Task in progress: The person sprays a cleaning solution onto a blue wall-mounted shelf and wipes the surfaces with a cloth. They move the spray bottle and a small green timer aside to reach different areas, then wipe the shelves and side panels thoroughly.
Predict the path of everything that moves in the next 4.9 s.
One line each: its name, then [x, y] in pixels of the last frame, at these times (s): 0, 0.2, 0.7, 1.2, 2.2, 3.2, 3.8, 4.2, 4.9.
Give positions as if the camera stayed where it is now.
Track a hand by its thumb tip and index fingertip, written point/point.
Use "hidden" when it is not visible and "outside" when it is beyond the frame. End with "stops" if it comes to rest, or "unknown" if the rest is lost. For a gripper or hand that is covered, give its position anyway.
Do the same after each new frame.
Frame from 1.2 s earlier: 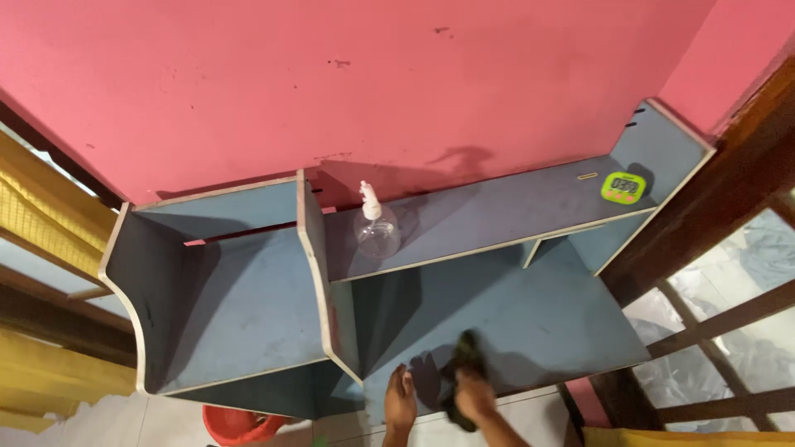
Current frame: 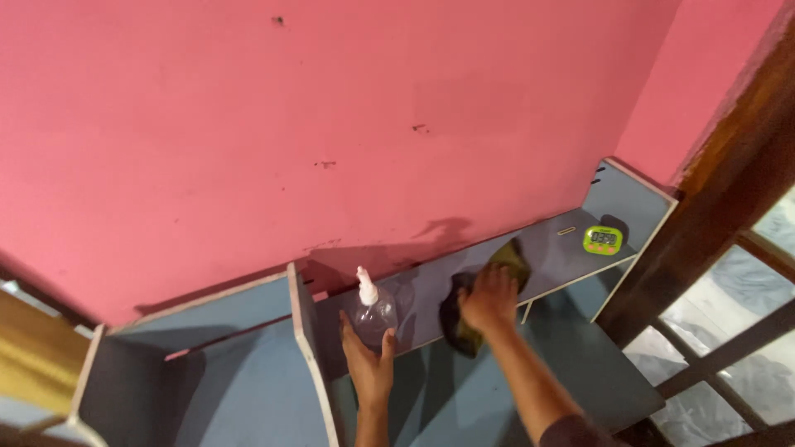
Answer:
clear spray bottle with white nozzle: [373, 314] [372, 308] [376, 296] [374, 324] [280, 406] [276, 429] [284, 443] outside outside
olive and black cloth: [482, 296] [428, 303] [457, 300] [413, 308] [368, 312] [391, 326] [386, 334] [392, 360] [479, 415]
left hand: [391, 331]/[343, 314] [402, 319]/[344, 303] [400, 309]/[349, 291] [400, 332]/[340, 329] [322, 423]/[258, 397] [313, 444]/[263, 403] outside/[266, 410] outside/[254, 427] outside
right hand: [453, 296]/[475, 269] [414, 313]/[422, 281] [439, 300]/[452, 269] [396, 318]/[387, 285] [351, 314]/[344, 289] [375, 335]/[382, 309] [391, 324]/[393, 311] [393, 370]/[387, 349] [502, 385]/[484, 382]

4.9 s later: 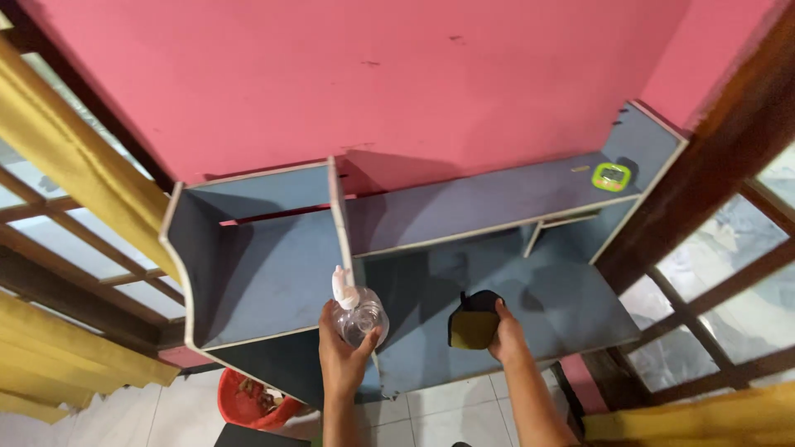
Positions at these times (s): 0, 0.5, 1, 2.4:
clear spray bottle with white nozzle: [356, 313] [389, 337] [340, 363] [238, 287]
olive and black cloth: [475, 322] [468, 336] [416, 362] [306, 283]
left hand: [378, 331]/[329, 301] [416, 356]/[363, 328] [364, 380]/[313, 351] [260, 300]/[212, 278]
right hand: [498, 298]/[484, 297] [494, 315]/[467, 315] [424, 331]/[413, 330] [305, 260]/[316, 251]

